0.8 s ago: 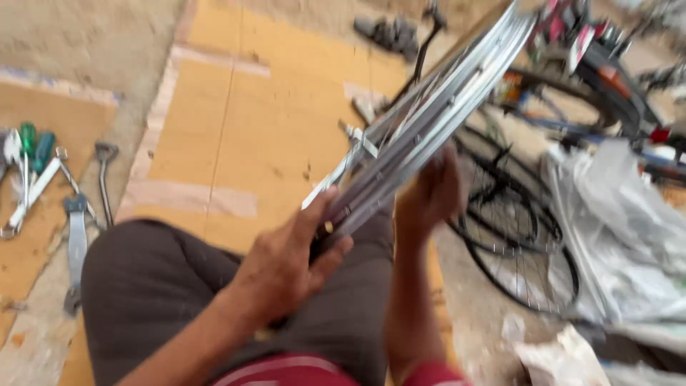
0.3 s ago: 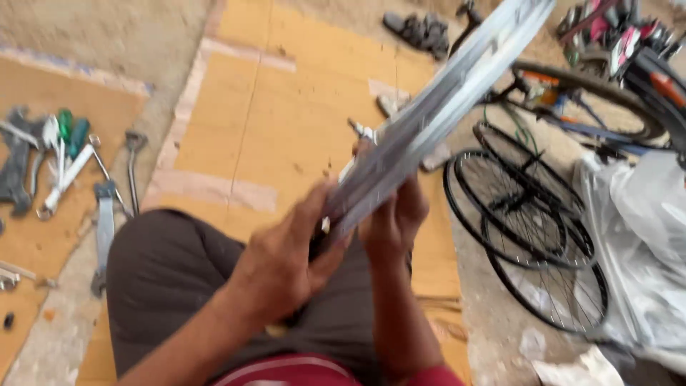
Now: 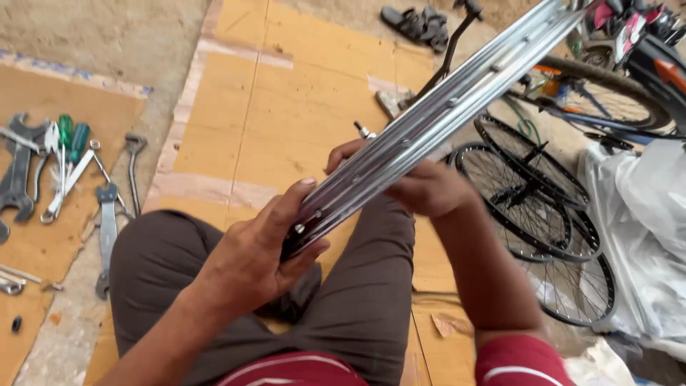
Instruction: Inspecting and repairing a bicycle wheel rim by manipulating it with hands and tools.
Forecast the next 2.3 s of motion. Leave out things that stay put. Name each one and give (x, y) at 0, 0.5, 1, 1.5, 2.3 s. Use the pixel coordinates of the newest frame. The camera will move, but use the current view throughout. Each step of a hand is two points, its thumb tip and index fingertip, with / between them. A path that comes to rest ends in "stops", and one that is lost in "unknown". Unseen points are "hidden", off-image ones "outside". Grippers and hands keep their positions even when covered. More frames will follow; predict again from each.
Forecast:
silver bicycle wheel: (429, 123) (431, 122) (417, 134) (414, 109) (431, 146)
left hand: (322, 247)/(303, 178) (299, 248)/(279, 177) (305, 236)/(280, 162) (323, 231)/(288, 150) (295, 261)/(279, 183)
right hand: (382, 176)/(340, 149) (342, 200)/(317, 175) (329, 187)/(319, 160) (333, 151)/(340, 128) (309, 198)/(320, 176)

